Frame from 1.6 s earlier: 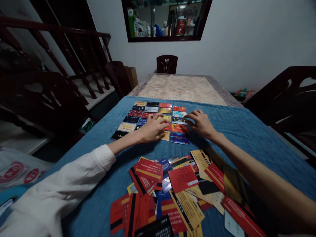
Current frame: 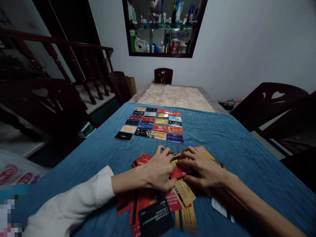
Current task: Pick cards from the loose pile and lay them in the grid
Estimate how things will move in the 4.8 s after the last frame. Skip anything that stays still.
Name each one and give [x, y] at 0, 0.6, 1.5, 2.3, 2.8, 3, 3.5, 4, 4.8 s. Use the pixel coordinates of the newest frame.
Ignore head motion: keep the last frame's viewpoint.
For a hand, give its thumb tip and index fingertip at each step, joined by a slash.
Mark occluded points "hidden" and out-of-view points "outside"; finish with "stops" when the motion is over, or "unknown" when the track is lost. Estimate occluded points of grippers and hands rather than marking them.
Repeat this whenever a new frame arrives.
red card with round emblem: [178, 171] [178, 159] [177, 154] [175, 150] [173, 147] [170, 141] [163, 129] stops
left hand: [177, 179]/[172, 170] [169, 159]/[171, 163] [165, 156]/[176, 149] [165, 154]/[173, 143] [165, 152]/[170, 141] [163, 147]/[168, 136] [158, 133]/[159, 128] [156, 130]/[156, 128] [156, 130]/[155, 130]
right hand: [184, 177]/[175, 166] [184, 161]/[177, 160] [186, 157]/[177, 149] [184, 156]/[178, 144] [179, 153]/[177, 142] [176, 148]/[173, 137] [170, 134]/[167, 127] [166, 132]/[165, 128] [166, 131]/[165, 129]

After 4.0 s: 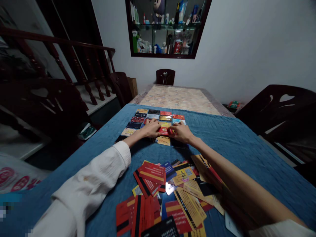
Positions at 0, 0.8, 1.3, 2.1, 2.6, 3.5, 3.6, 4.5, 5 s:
red card with gold stripe: [152, 176] [152, 176] [152, 176] [152, 176] [152, 176] [149, 177] [148, 177] [150, 169] [153, 162]
left hand: [160, 134]/[159, 132] [159, 134]/[158, 134] [159, 134]/[158, 135] [156, 133]/[158, 132] [149, 153]/[154, 148] [142, 179]/[149, 171] [142, 179]/[148, 172] [145, 167]/[149, 168] [144, 160]/[150, 160]
right hand: [170, 136]/[168, 132] [170, 135]/[168, 133] [170, 135]/[168, 134] [176, 133]/[172, 130] [170, 150]/[166, 144] [155, 187]/[155, 172] [156, 187]/[156, 172] [159, 170]/[157, 172] [163, 161]/[156, 159]

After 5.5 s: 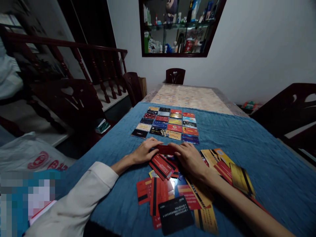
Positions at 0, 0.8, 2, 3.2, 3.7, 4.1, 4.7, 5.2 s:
red card with gold stripe: [166, 149] [168, 145] [171, 143] [176, 115] [176, 108] stops
left hand: [158, 150]/[164, 145] [158, 147]/[166, 138] [163, 149]/[168, 136] [171, 119]/[172, 115] [171, 112]/[171, 110] [172, 111]/[173, 110] [171, 112]/[172, 112] [170, 113]/[172, 113]
right hand: [175, 151]/[168, 146] [175, 150]/[169, 138] [179, 149]/[174, 137] [183, 120]/[180, 115] [182, 112]/[179, 109] [182, 112]/[180, 110] stops

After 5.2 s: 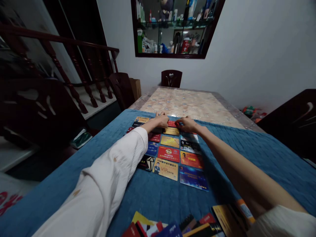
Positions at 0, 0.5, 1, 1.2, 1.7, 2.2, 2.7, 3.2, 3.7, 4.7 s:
gold card with diagonal black stripes: [227, 219] [227, 219] [227, 219] [227, 219] [227, 219] [227, 219] [244, 235] outside outside [251, 232]
left hand: [164, 126]/[166, 126] [164, 127]/[166, 126] [167, 126]/[170, 124] [169, 130]/[173, 127] [181, 154]/[192, 149] [218, 207]/[235, 204] outside outside outside outside
right hand: [177, 126]/[175, 124] [177, 126]/[175, 124] [181, 125]/[178, 123] [184, 127]/[182, 128] [199, 149]/[196, 149] [237, 195]/[231, 191] outside/[262, 228] outside outside outside

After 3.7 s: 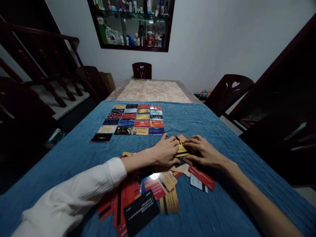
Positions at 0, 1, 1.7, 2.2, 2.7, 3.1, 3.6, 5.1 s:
gold card with diagonal black stripes: [182, 149] [180, 144] [178, 142] [179, 141] [176, 141] [174, 141] [173, 137] [143, 111]
left hand: [181, 162]/[177, 151] [172, 148]/[177, 150] [167, 145]/[177, 142] [166, 144]/[175, 140] [166, 143]/[174, 138] [164, 142]/[172, 138] [164, 142]/[169, 131] [139, 116]/[142, 112]
right hand: [186, 156]/[181, 148] [188, 147]/[181, 146] [188, 143]/[182, 138] [184, 145]/[179, 138] [183, 145]/[180, 136] [182, 144]/[178, 136] [178, 141]/[175, 133] [151, 115]/[149, 113]

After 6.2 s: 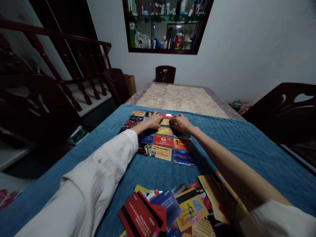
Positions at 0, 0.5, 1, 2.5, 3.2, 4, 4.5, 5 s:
tan card with black stripe: [211, 190] [211, 190] [211, 190] [211, 190] [202, 183] [197, 175] [195, 173] [189, 168]
left hand: [158, 125]/[161, 124] [158, 125]/[160, 125] [159, 124]/[161, 125] [197, 188]/[213, 183] [193, 179]/[207, 184] [192, 182]/[196, 184] [192, 184]/[191, 187] [180, 173]/[185, 175]
right hand: [172, 125]/[170, 124] [171, 125]/[170, 124] [171, 125]/[170, 123] [222, 179]/[215, 175] [210, 193]/[205, 182] [203, 195]/[199, 184] [206, 193]/[201, 188] [204, 181]/[196, 179]

